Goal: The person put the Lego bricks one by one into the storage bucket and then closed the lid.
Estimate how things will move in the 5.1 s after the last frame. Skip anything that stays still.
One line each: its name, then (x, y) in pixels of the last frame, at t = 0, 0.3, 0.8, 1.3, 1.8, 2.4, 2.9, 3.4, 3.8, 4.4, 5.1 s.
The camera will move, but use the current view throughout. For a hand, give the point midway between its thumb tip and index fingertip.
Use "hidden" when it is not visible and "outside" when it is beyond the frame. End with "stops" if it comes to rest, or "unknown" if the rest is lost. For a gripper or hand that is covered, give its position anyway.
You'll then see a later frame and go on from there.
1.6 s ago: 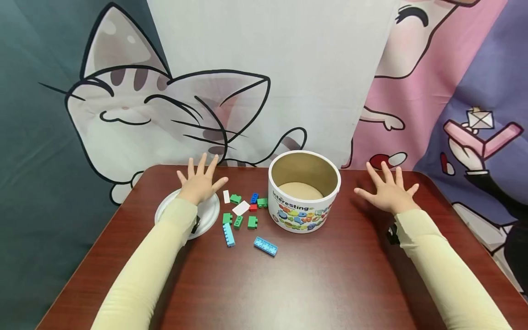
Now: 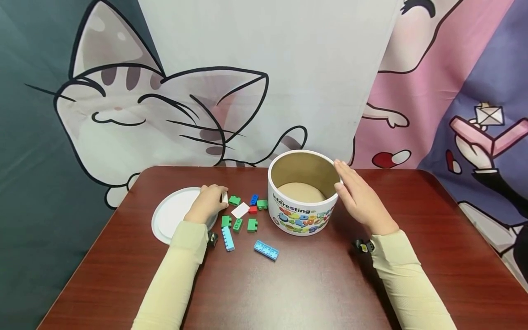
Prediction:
small white brick: (224, 197) (224, 196) (228, 185) (240, 177) (251, 172) (281, 168) (289, 192) hidden hidden hidden hidden
left hand: (226, 197) (225, 194) (229, 184) (241, 177) (252, 171) (282, 169) (293, 164) (270, 164) (242, 175) (235, 192) (234, 201)

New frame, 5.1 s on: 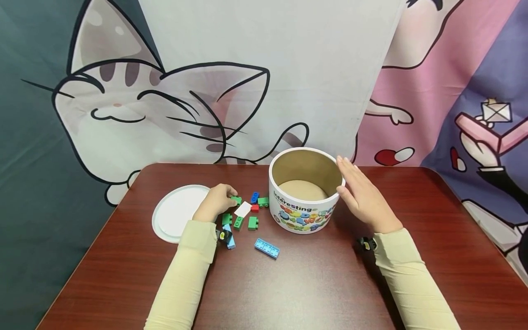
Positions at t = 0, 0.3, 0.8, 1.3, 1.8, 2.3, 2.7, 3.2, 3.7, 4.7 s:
green brick: (236, 200) (237, 200) (239, 196) (248, 188) (255, 179) (280, 170) (293, 166) (289, 188) stops
left hand: (235, 199) (234, 200) (234, 195) (243, 188) (252, 179) (278, 171) (291, 167) (285, 158) (262, 169) (230, 214)

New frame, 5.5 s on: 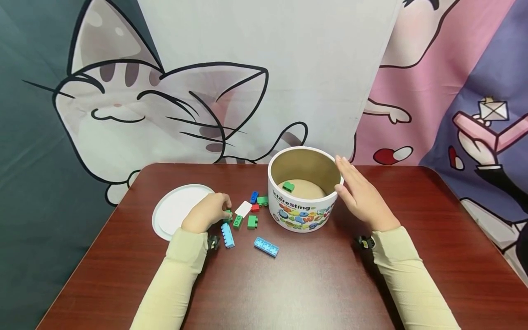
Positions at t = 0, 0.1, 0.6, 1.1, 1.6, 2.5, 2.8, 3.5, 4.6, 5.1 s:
green brick: (228, 217) (228, 218) (228, 214) (231, 203) (240, 191) (266, 169) (283, 165) (309, 193) stops
left hand: (229, 214) (229, 214) (230, 216) (233, 205) (239, 188) (264, 164) (281, 162) (293, 157) (238, 209) (228, 231)

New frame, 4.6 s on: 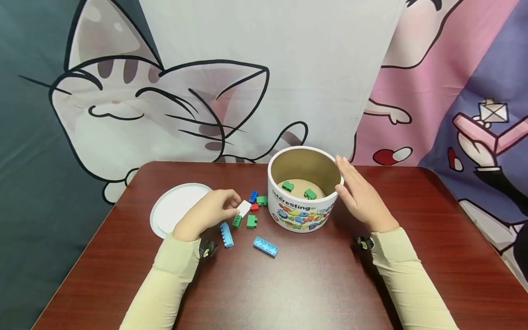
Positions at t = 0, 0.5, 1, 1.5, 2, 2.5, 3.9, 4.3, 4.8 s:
long light blue brick: (226, 235) (228, 235) (227, 234) (228, 233) (228, 231) (227, 218) (263, 180) (280, 169) (301, 166)
left hand: (238, 209) (227, 231) (227, 237) (225, 237) (226, 236) (228, 220) (262, 181) (279, 170) (301, 165)

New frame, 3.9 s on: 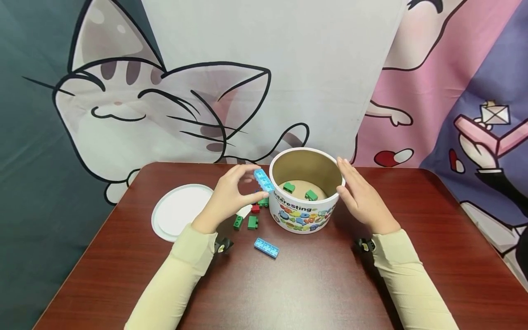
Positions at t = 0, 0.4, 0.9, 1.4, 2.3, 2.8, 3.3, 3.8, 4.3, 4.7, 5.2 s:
long light blue brick: (264, 181) (281, 170) (302, 168) (299, 187) stops
green brick: (238, 222) (238, 222) (238, 222) (238, 222) (238, 222) (238, 222) (238, 222) (239, 221) (242, 218) (244, 207) (251, 187)
left hand: (263, 182) (280, 171) (302, 166) (304, 161) (258, 174) (242, 203) (235, 219) (234, 225) (238, 220) (242, 208) (249, 190)

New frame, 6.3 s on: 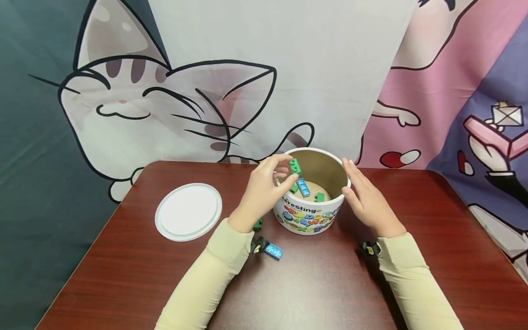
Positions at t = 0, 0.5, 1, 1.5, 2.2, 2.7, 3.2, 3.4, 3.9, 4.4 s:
green brick: (295, 167) (312, 166) (310, 193) stops
long light blue brick: (272, 250) (272, 250) (272, 250) (272, 250) (272, 250) (274, 250) (275, 247) (275, 244) (282, 231) (288, 213)
left hand: (294, 168) (311, 168) (311, 163) (297, 176) (284, 234) (276, 251) (275, 253) (277, 250) (287, 235) (289, 216)

